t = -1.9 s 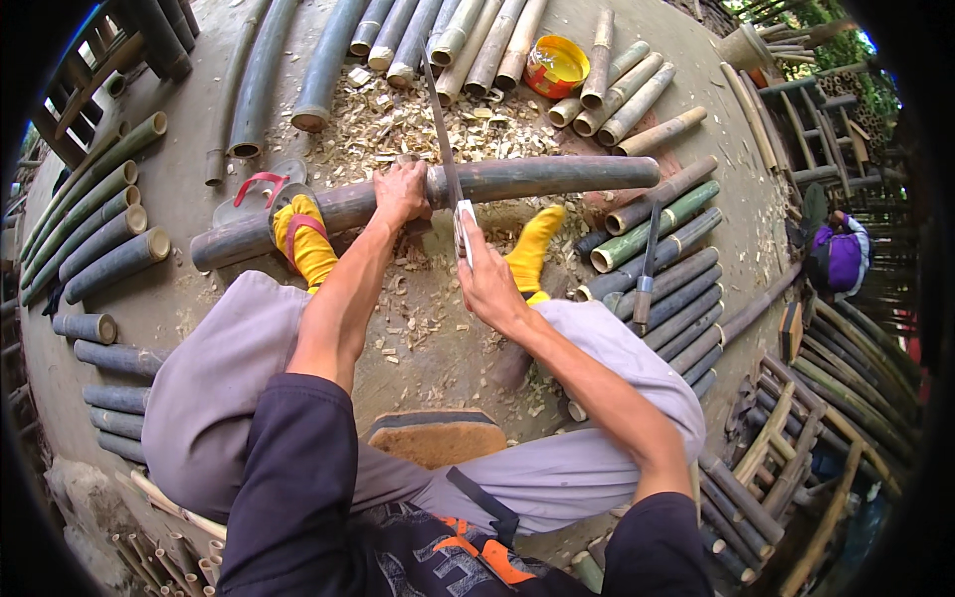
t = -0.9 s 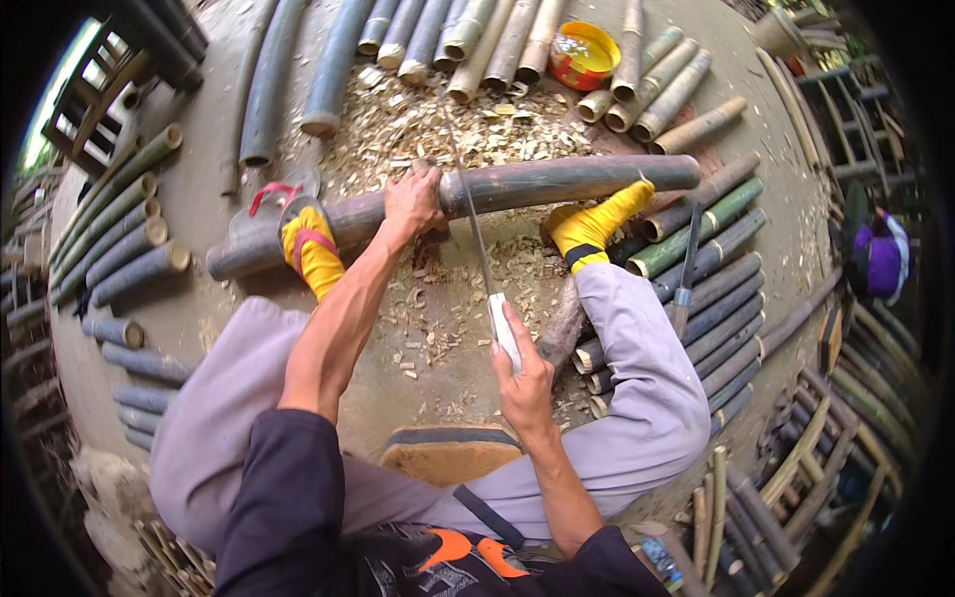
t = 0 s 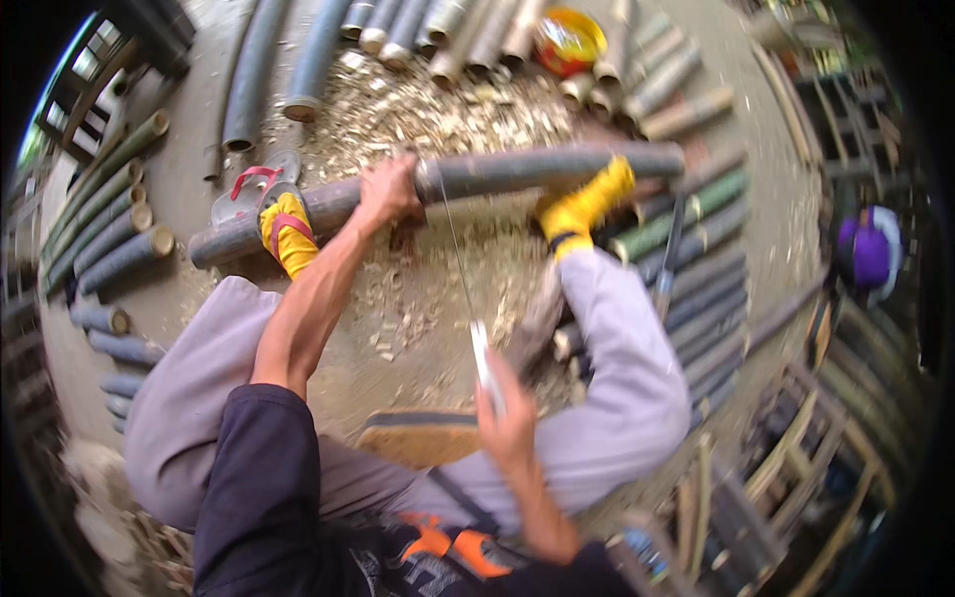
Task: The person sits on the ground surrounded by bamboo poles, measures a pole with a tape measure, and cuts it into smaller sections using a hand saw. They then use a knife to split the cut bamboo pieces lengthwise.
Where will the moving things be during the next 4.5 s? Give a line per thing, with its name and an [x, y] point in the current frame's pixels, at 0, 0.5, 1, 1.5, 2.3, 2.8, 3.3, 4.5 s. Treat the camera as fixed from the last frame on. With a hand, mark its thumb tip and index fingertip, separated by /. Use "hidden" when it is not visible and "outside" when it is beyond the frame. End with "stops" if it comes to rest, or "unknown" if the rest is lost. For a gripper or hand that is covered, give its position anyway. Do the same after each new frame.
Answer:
hand saw with white handle: [464, 284] [476, 301] [477, 308] [475, 279] [470, 266] [483, 304] [476, 296] [455, 238]
dark purplish bamboo pole: [427, 182] [435, 185] [441, 184] [447, 183] [439, 184] [445, 185] [446, 186] [436, 183]
right hand: [484, 392]/[495, 356] [490, 408]/[501, 373] [482, 405]/[497, 369] [495, 379]/[503, 341] [483, 381]/[496, 340] [501, 403]/[510, 366] [492, 406]/[502, 371] [476, 353]/[486, 322]

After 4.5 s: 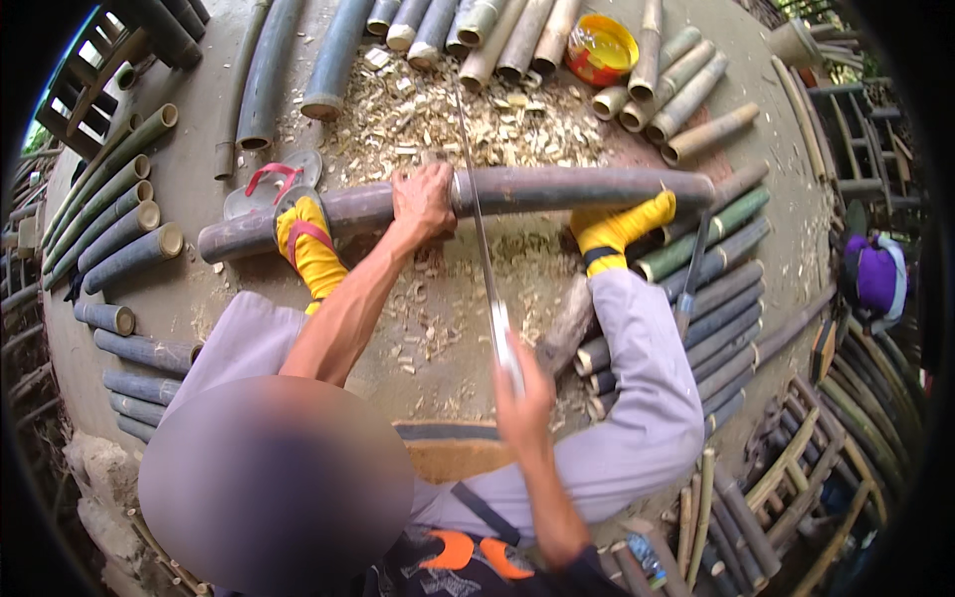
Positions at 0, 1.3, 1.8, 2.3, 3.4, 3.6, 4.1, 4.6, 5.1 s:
hand saw with white handle: [485, 257] [491, 198] [486, 198] [504, 222] [488, 193] [483, 189] [484, 188] [485, 194] [481, 201]
dark purplish bamboo pole: [458, 193] [472, 191] [468, 192] [483, 193] [461, 189] stops
left hand: [451, 215]/[452, 180] [453, 210]/[453, 177] [448, 211]/[451, 176] [439, 208]/[442, 176] [421, 223]/[421, 174] [418, 216]/[419, 174] [419, 220]/[423, 176] [419, 214]/[424, 173] [417, 207]/[424, 172]
right hand: [505, 375]/[515, 343] [498, 296]/[509, 264] [492, 307]/[506, 273] [485, 323]/[497, 287] [487, 279]/[504, 240] [484, 276]/[502, 235] [488, 291]/[502, 256] [492, 306]/[504, 272] [491, 302]/[504, 267]

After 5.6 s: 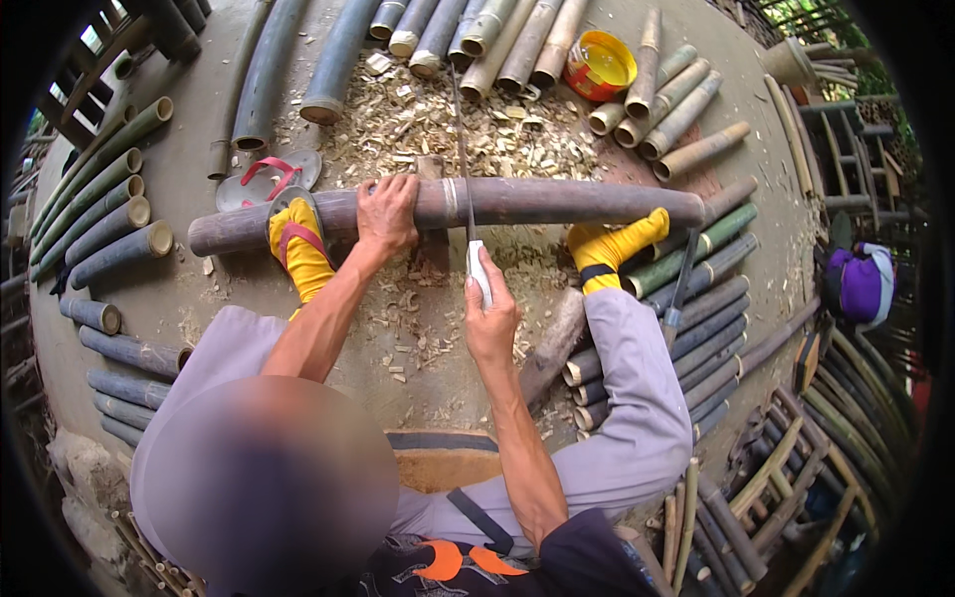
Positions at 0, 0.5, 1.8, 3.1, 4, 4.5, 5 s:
hand saw with white handle: [469, 201] [474, 214] [483, 319] [479, 306] [473, 262] [475, 230] [576, 259]
dark purplish bamboo pole: [446, 201] [445, 202] [437, 205] [438, 200] [434, 196] [439, 197] [334, 211]
left hand: [406, 219]/[413, 181] [408, 218]/[417, 182] [406, 219]/[413, 182] [400, 230]/[407, 183] [395, 219]/[403, 173] [401, 219]/[407, 176] [503, 229]/[502, 185]
right hand: [477, 293]/[488, 261] [484, 309]/[491, 278] [500, 412]/[507, 386] [502, 421]/[505, 396] [494, 352]/[499, 324] [490, 325]/[497, 297] [561, 387]/[577, 360]

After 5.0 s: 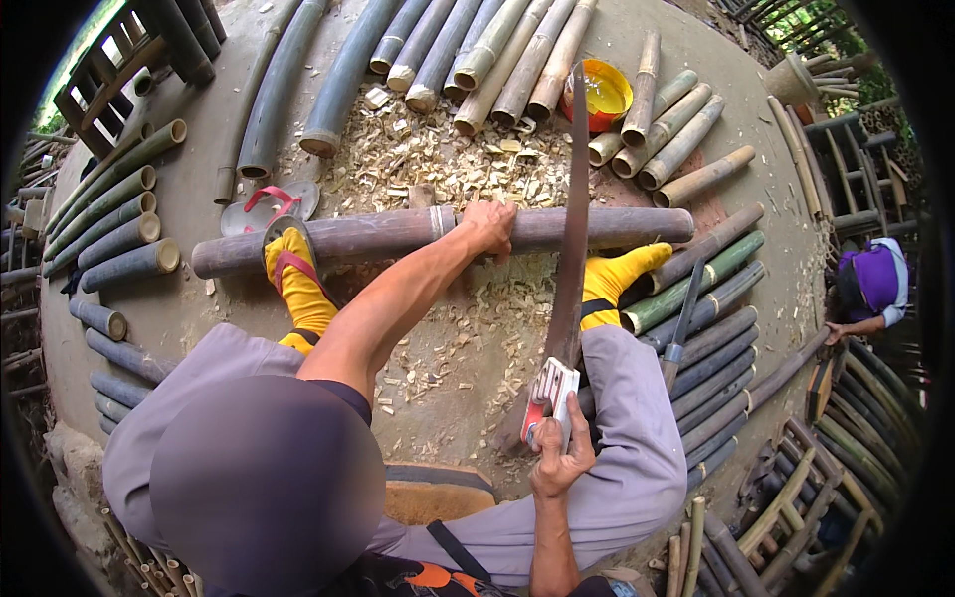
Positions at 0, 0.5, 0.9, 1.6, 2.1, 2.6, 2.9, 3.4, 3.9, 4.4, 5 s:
hand saw with white handle: [569, 291] [663, 262] [572, 272] [515, 290] [470, 313] [467, 314] [467, 309] [470, 306] [469, 286] [469, 264] [469, 310]
dark purplish bamboo pole: [340, 237] [340, 237] [340, 237] [340, 237] [338, 249] [340, 260] [339, 255] stops
dark grey-purple bamboo section: [567, 227] [565, 189] [348, 94] [295, 107] stops
left hand: [501, 262]/[501, 217] [483, 265]/[483, 238] [364, 142]/[353, 153] [423, 250]/[426, 191] [439, 277]/[444, 213] [446, 284]/[451, 229] [460, 253]/[449, 219] [460, 249]/[449, 227] [462, 248]/[451, 223] [446, 280]/[445, 232] [443, 267]/[442, 224]
right hand: [550, 423]/[568, 395] [592, 428]/[621, 400] [540, 410]/[574, 384] [501, 420]/[528, 388] [480, 436]/[498, 403] [471, 430]/[490, 398] [471, 426]/[489, 394] [473, 417]/[488, 387] [478, 389]/[495, 359] [479, 373]/[495, 344] [483, 423]/[498, 393]

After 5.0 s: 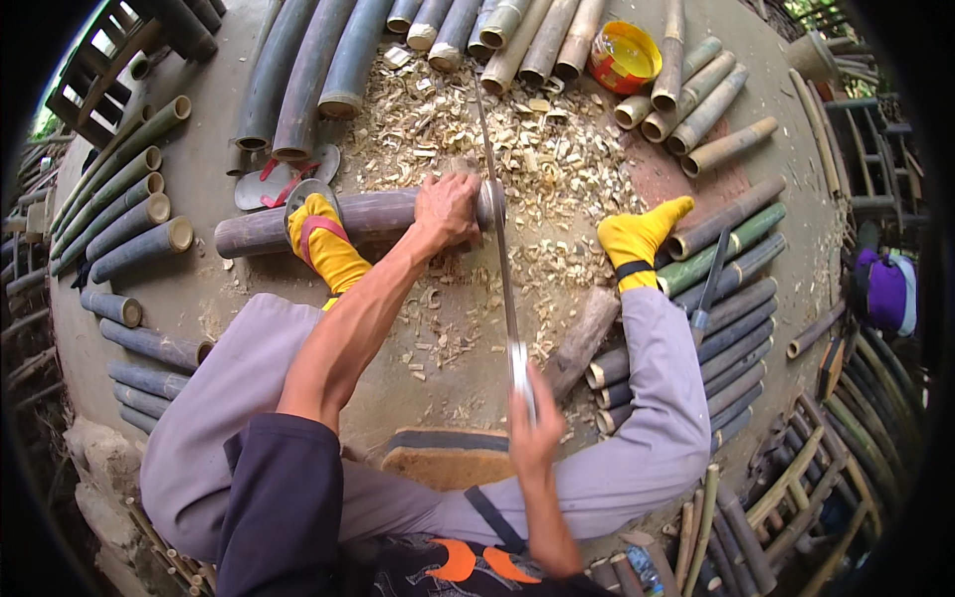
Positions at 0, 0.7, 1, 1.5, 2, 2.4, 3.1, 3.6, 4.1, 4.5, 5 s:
hand saw with white handle: [504, 276] [510, 261] [514, 334] [516, 336] [516, 319] [515, 331] [508, 220] [498, 233] [503, 255] [494, 221] [501, 234]
left hand: [471, 230]/[470, 186] [480, 236]/[479, 185] [476, 225]/[473, 188] [473, 222]/[474, 182] [475, 223]/[474, 184] [474, 223]/[472, 183] [484, 221]/[482, 178] [470, 217]/[467, 176] [470, 220]/[469, 180] [464, 212]/[464, 174] [470, 218]/[469, 177]
right hand: [519, 392]/[533, 360] [525, 378]/[537, 348] [525, 444]/[540, 417] [529, 465]/[538, 437] [525, 439]/[539, 412] [525, 458]/[539, 432] [520, 326]/[530, 296] [515, 336]/[526, 305] [520, 370]/[531, 339] [512, 319]/[523, 289] [518, 339]/[530, 307]

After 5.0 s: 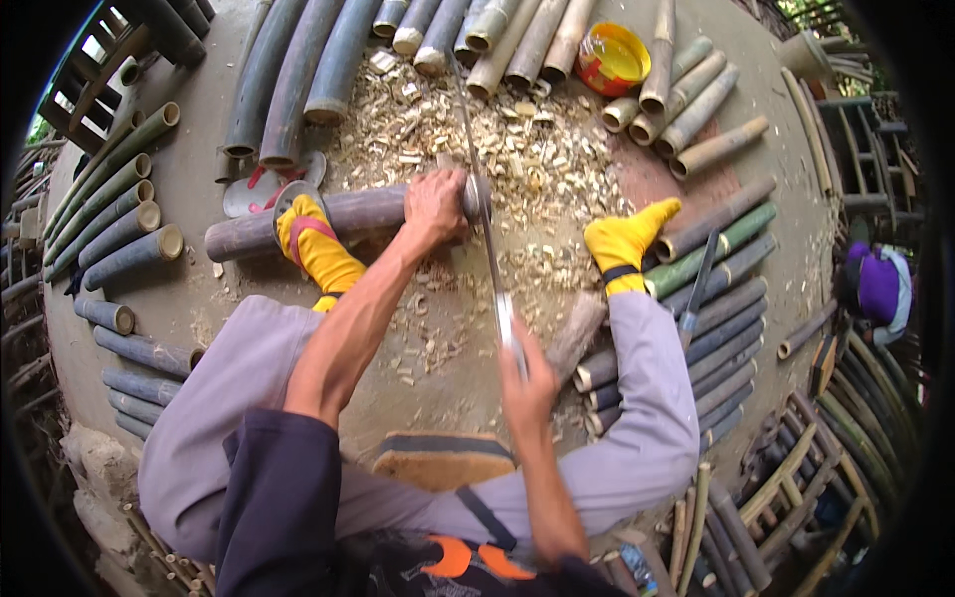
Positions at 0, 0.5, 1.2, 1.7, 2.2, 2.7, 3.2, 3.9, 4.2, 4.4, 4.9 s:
hand saw with white handle: [489, 242] [497, 281] [503, 285] [496, 260] [498, 232] [488, 216] [492, 207] [498, 303] [491, 197] [500, 304] [505, 314]
right hand: [506, 347]/[518, 315] [513, 393]/[523, 364] [519, 398]/[526, 369] [515, 375]/[521, 346] [510, 331]/[519, 304] [502, 310]/[512, 280] [499, 300]/[510, 271] [513, 420]/[524, 392] [506, 287]/[517, 258] [512, 424]/[522, 395] [514, 432]/[526, 406]

